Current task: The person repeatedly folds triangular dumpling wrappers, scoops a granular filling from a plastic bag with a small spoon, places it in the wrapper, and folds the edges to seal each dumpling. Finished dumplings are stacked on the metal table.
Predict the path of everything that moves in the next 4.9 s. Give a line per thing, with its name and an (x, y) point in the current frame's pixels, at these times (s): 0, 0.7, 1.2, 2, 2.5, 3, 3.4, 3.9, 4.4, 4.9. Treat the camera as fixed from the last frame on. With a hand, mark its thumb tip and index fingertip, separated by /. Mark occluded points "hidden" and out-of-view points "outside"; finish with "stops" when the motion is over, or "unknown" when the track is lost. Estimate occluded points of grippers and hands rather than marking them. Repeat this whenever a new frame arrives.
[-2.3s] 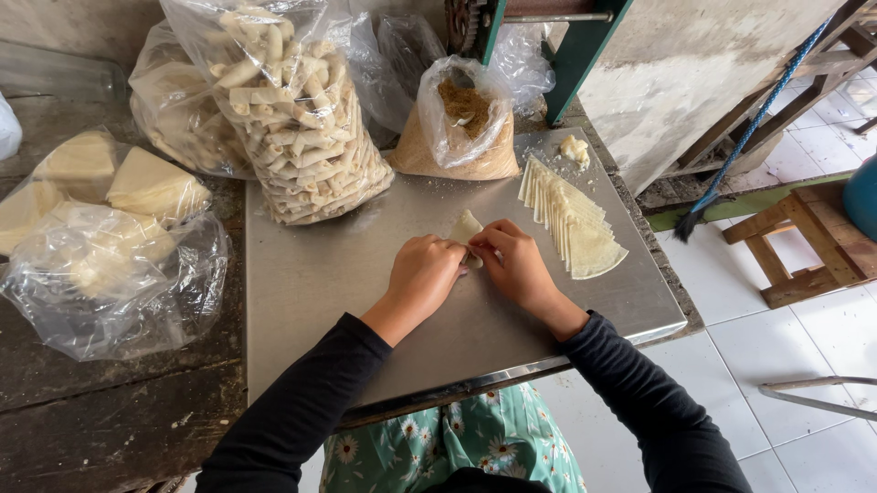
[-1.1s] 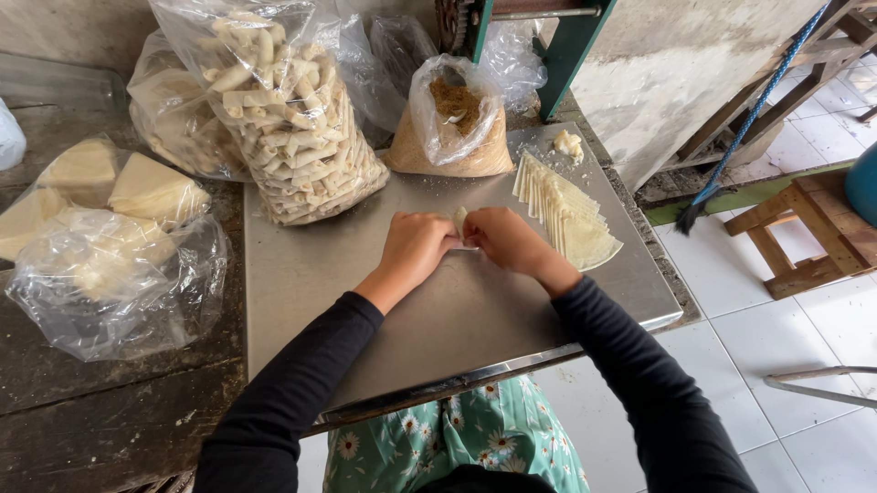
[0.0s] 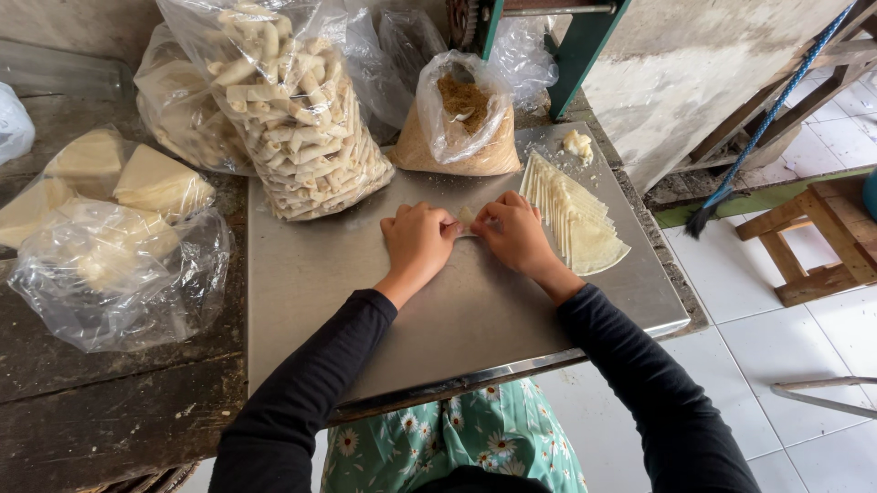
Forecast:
triangular dumpling wrapper: (596, 248) (596, 248) (596, 248) (596, 248) (596, 248) (590, 247) (595, 250) (598, 218) (474, 235) (483, 244)
left hand: (459, 228)/(451, 231) (458, 241)/(451, 241) (453, 207)/(443, 200) outside (346, 46)/(349, 50) (574, 274)/(574, 270) (570, 271)/(569, 272) (569, 265)/(573, 252) (453, 237)/(451, 232) (464, 253)/(454, 231)
right hand: (475, 228)/(480, 225) (476, 236)/(479, 233) (468, 204)/(479, 198) (610, 263)/(610, 259) (597, 291)/(598, 272) (603, 271)/(591, 261) (656, 270)/(611, 258) (608, 210)/(605, 205) (487, 257)/(480, 247) (454, 117)/(451, 103)

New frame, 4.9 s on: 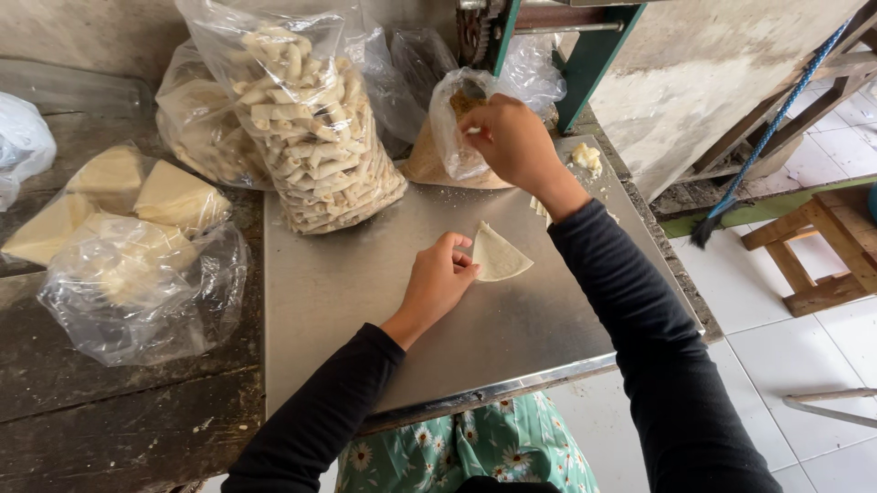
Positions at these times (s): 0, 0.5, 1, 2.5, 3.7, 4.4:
small spoon: (471, 131) (470, 92) (485, 108) (518, 267) (525, 274) (486, 122)
right hand: (470, 133)/(467, 119) (478, 74)/(477, 73) (514, 79)/(500, 88) (543, 272)/(532, 265) (550, 287)/(537, 278) (522, 140)/(512, 114)

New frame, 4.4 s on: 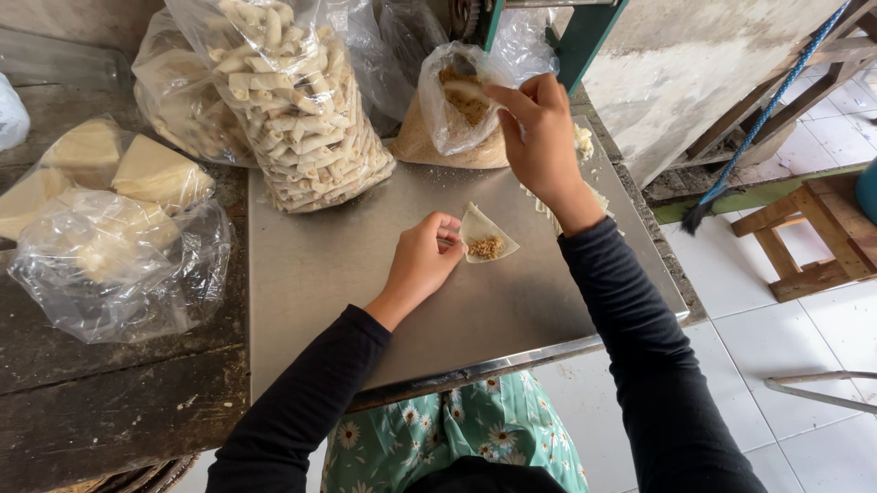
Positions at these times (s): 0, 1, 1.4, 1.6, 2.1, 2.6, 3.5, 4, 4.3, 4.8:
left hand: (462, 244)/(456, 225) (473, 241)/(459, 230) (472, 242)/(460, 230) (471, 241)/(460, 229) (469, 240)/(464, 230) (477, 250)/(469, 250) (470, 235)/(465, 234) (472, 242)/(465, 241) (463, 242)/(459, 243) (471, 234)/(463, 236)
right hand: (510, 111)/(500, 83) (508, 240)/(515, 236) (495, 246)/(499, 227) (495, 248)/(491, 231) (493, 254)/(481, 241) (488, 266)/(479, 248) (476, 237)/(479, 235) (481, 239)/(482, 236) (480, 241)/(483, 234) (478, 232)/(484, 226)

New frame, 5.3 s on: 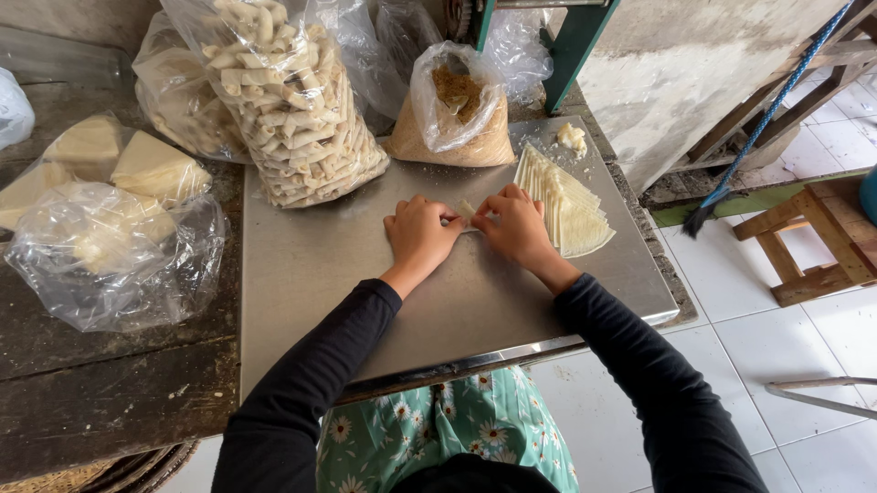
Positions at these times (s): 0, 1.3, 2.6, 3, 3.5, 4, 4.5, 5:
triangular dumpling wrapper: (582, 230) (582, 230) (582, 230) (582, 230) (590, 196) (474, 209) (475, 221) (466, 224)
small spoon: hidden hidden hidden hidden hidden hidden (459, 101) (455, 74)
left hand: (462, 224)/(452, 223) (461, 197)/(454, 194) (412, 20)/(402, 31) (559, 268)/(555, 261) (561, 249)/(556, 235) (454, 218)/(448, 211) (453, 233)/(448, 219) (448, 234)/(445, 223)
right hand: (475, 223)/(480, 220) (477, 186)/(487, 178) (602, 140)/(595, 147) (596, 179)/(597, 178) (597, 188)/(594, 184) (479, 233)/(474, 225) (466, 101)/(452, 92) (459, 40)/(461, 47)

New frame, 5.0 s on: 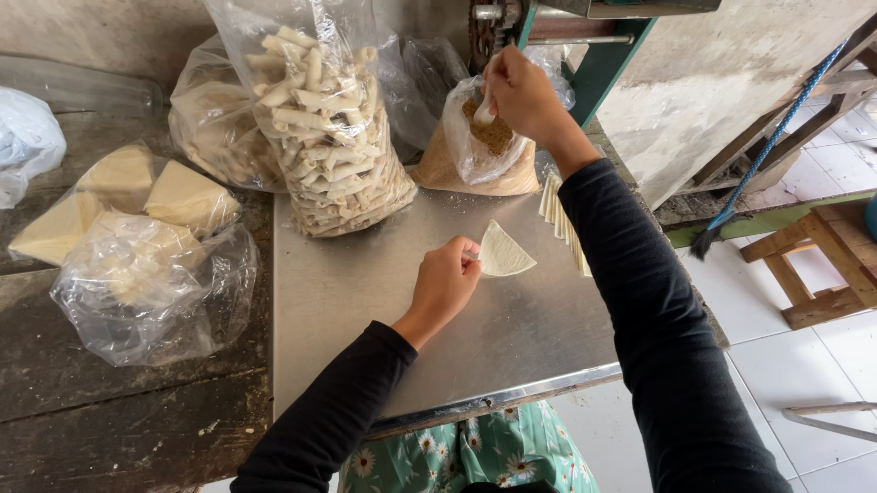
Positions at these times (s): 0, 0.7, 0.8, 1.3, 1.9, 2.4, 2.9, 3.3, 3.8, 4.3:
small spoon: (485, 107) hidden hidden hidden (499, 98) (504, 113) (515, 102) (557, 132) (522, 242) (512, 265)
right hand: (491, 76)/(492, 81) (499, 89)/(508, 92) (500, 95)/(508, 99) (492, 73)/(498, 79) (514, 48)/(511, 68) (523, 71)/(521, 84) (559, 70)/(543, 79) (611, 107)/(592, 113) (560, 225)/(546, 229) (532, 281)/(523, 273)

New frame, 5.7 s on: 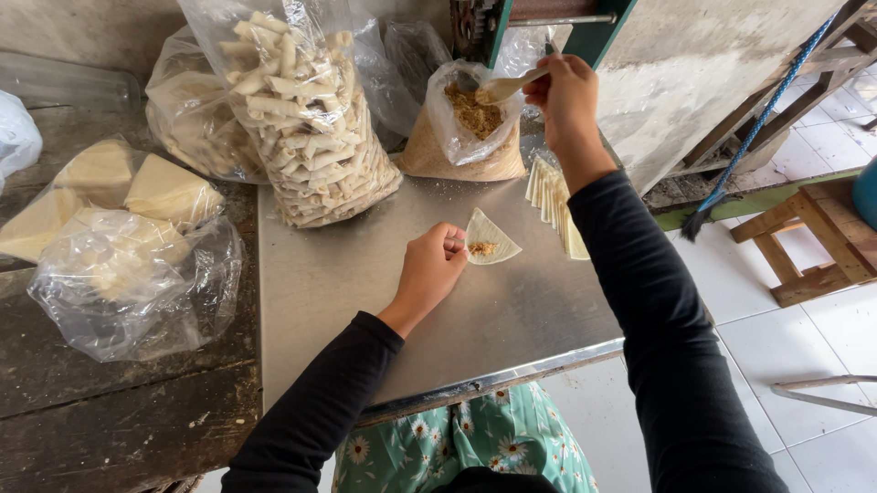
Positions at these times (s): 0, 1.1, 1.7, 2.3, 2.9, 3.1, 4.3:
small spoon: (506, 88) (503, 252) (460, 116) stops
left hand: (465, 249)/(463, 236) (465, 251)/(462, 238) (467, 247)/(468, 233) (481, 249)/(476, 244) (481, 256)/(480, 250) (481, 258)/(479, 252) (474, 242)/(469, 244)
right hand: (556, 55)/(538, 63) (527, 268)/(518, 261) (505, 117)/(506, 102) (514, 253)/(528, 246) (503, 244)/(512, 234) (498, 254)/(497, 238) (488, 236)/(488, 235)

